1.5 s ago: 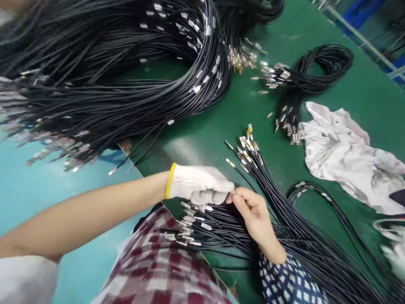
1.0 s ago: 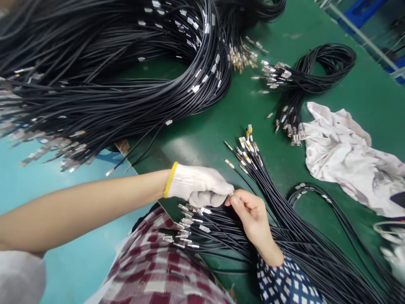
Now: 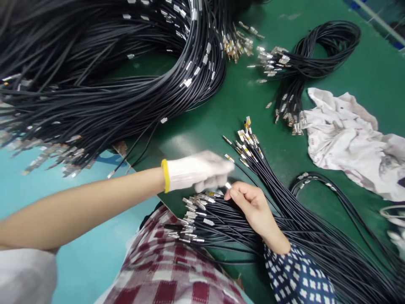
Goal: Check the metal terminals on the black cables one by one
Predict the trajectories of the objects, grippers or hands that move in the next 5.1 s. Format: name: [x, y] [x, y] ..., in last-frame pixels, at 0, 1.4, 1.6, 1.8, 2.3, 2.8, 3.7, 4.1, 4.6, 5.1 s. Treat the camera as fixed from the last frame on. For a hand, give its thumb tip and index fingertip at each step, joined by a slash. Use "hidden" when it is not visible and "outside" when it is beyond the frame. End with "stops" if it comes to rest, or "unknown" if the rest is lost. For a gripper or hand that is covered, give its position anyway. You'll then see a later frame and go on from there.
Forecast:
black cable with metal terminal: [233, 189] [226, 189] [227, 189] [227, 189] [229, 189] [225, 186] hidden hidden hidden hidden
black cable with metal terminal: hidden hidden hidden hidden hidden hidden [237, 189] [237, 194] [231, 194] [229, 193]
left hand: [245, 167]/[228, 182] [248, 139]/[269, 164] [246, 139]/[268, 163] [248, 139]/[268, 162] [250, 140]/[267, 163] [239, 126]/[257, 152] [217, 138]/[222, 146] [224, 185]/[224, 196] [218, 185]/[218, 196] [219, 188]/[217, 198]
right hand: [231, 187]/[228, 201] [223, 188]/[223, 202] [223, 188]/[224, 202] [223, 186]/[223, 201] [227, 188]/[219, 197] [227, 190]/[218, 184] [239, 190]/[238, 191] [239, 195]/[239, 198] [230, 192]/[225, 199] [228, 193]/[224, 201]

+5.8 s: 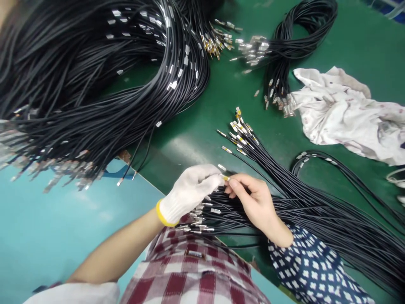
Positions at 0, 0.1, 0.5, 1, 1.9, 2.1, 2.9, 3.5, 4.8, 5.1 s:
black cable with metal terminal: [231, 181] [230, 180] [231, 181] [224, 185] [225, 182] [225, 181] [223, 182] [224, 184] hidden hidden
black cable with metal terminal: [239, 158] [239, 158] [239, 158] hidden hidden hidden hidden hidden [246, 162] [238, 164]
left hand: [219, 176]/[216, 188] [219, 176]/[217, 188] [220, 179]/[216, 189] [242, 134]/[256, 156] [239, 137]/[264, 166] [240, 138]/[264, 164] [237, 136]/[261, 166] [243, 138]/[260, 168] unknown
right hand: [229, 181]/[227, 190] [229, 179]/[227, 190] [231, 180]/[228, 188] [222, 185]/[224, 199] [221, 183]/[221, 193] [222, 182]/[219, 191] [221, 182]/[220, 193] [218, 183]/[217, 194] [249, 161]/[249, 164] [239, 165]/[238, 166]

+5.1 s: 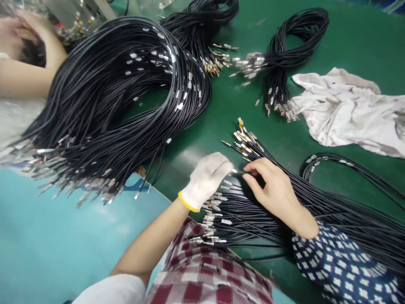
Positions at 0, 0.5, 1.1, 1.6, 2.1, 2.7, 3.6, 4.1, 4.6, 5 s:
black cable with metal terminal: [244, 173] [236, 172] [236, 171] [237, 170] [238, 171] [236, 172] hidden hidden hidden hidden
black cable with metal terminal: hidden hidden hidden hidden hidden hidden [257, 164] [236, 179] [245, 174] [243, 175]
left hand: [228, 166]/[227, 176] [229, 166]/[228, 175] [232, 163]/[222, 184] [234, 164]/[219, 188] [235, 163]/[219, 189] [230, 161]/[217, 186] [201, 145]/[209, 163] [200, 145]/[208, 161] [240, 171]/[243, 171] [240, 170]/[244, 175]
right hand: [245, 174]/[245, 175] [236, 171]/[235, 181] [235, 171]/[235, 180] [235, 168]/[241, 182] [235, 168]/[241, 183] [232, 173]/[232, 185] [257, 168]/[255, 162] [238, 177]/[239, 176] [242, 177]/[242, 180] [238, 177]/[239, 188]

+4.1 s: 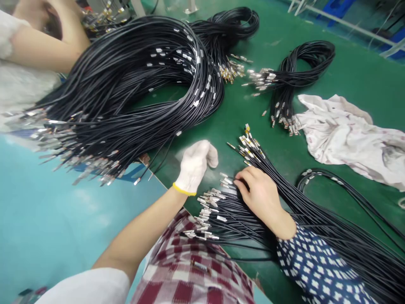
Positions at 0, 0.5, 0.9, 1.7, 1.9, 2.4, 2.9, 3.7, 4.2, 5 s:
black cable with metal terminal: [237, 181] [247, 176] [245, 177] [247, 176] [248, 175] [248, 175] [250, 175] [247, 175] [252, 173] [247, 176]
left hand: [211, 142]/[216, 158] [244, 172]/[247, 173] [244, 171]/[247, 177] [248, 171]/[248, 177] [249, 171]/[249, 176] [248, 169]/[250, 176] [249, 171]/[251, 177] [245, 167]/[248, 173] [250, 170]/[251, 171] [243, 175]/[245, 172]
right hand: [239, 179]/[240, 178] [244, 178]/[244, 181] [241, 178]/[240, 189] [242, 174]/[243, 187] [243, 173]/[244, 187] [244, 174]/[244, 187] [245, 173]/[246, 186] [245, 172]/[243, 186] [250, 173]/[247, 186] [248, 174]/[245, 186]

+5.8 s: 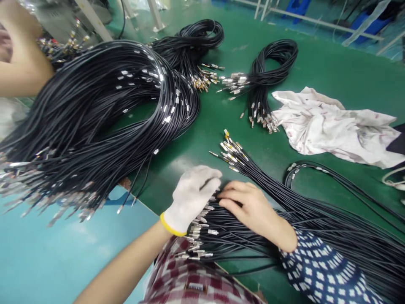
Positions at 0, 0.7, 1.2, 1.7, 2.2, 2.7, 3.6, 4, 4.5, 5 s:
black cable with metal terminal: [223, 159] [223, 159] [229, 175] [213, 174] [206, 180] [208, 178] stops
left hand: [217, 179]/[221, 178] [216, 194]/[217, 198] [198, 173]/[203, 182] [198, 172]/[203, 182] [199, 173]/[201, 182] [199, 169]/[201, 179] [203, 169]/[217, 167] [203, 169]/[215, 168] stops
right hand: [225, 192]/[224, 195] [243, 166]/[241, 166] [236, 177]/[235, 178] [211, 172]/[208, 177] [202, 178]/[203, 186] [204, 179]/[204, 190] [201, 176]/[204, 189] stops

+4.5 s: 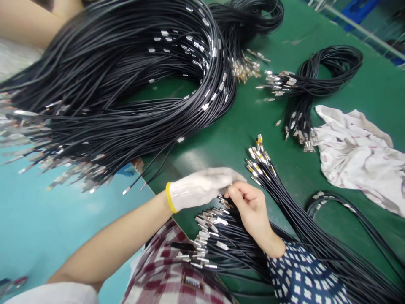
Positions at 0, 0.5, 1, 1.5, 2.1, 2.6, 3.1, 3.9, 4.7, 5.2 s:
black cable with metal terminal: [232, 187] [233, 186] [233, 185] [242, 193] hidden hidden hidden hidden hidden hidden
bunch of black cables with yellow-marked terminals: [289, 204] [289, 204] [289, 204] [289, 204] [287, 204] [291, 208] [296, 217] [296, 217] [297, 212] [300, 214]
black cable with metal terminal: hidden hidden hidden hidden hidden hidden hidden hidden [265, 191] [267, 201]
left hand: [236, 180]/[245, 181] [235, 179]/[244, 179] [236, 179]/[242, 181] [230, 184]/[239, 183] [225, 210]/[223, 212] [224, 204]/[223, 206] [237, 205]/[239, 222] [202, 198]/[210, 205] [207, 200]/[213, 208] [219, 202]/[223, 206]
right hand: [227, 185]/[227, 200] [229, 184]/[226, 197] [229, 184]/[226, 197] [247, 202]/[242, 191] [277, 198]/[281, 198] [284, 202]/[284, 206] [282, 245]/[283, 246] [234, 233]/[234, 230] [278, 196]/[284, 192] [286, 219]/[289, 219]

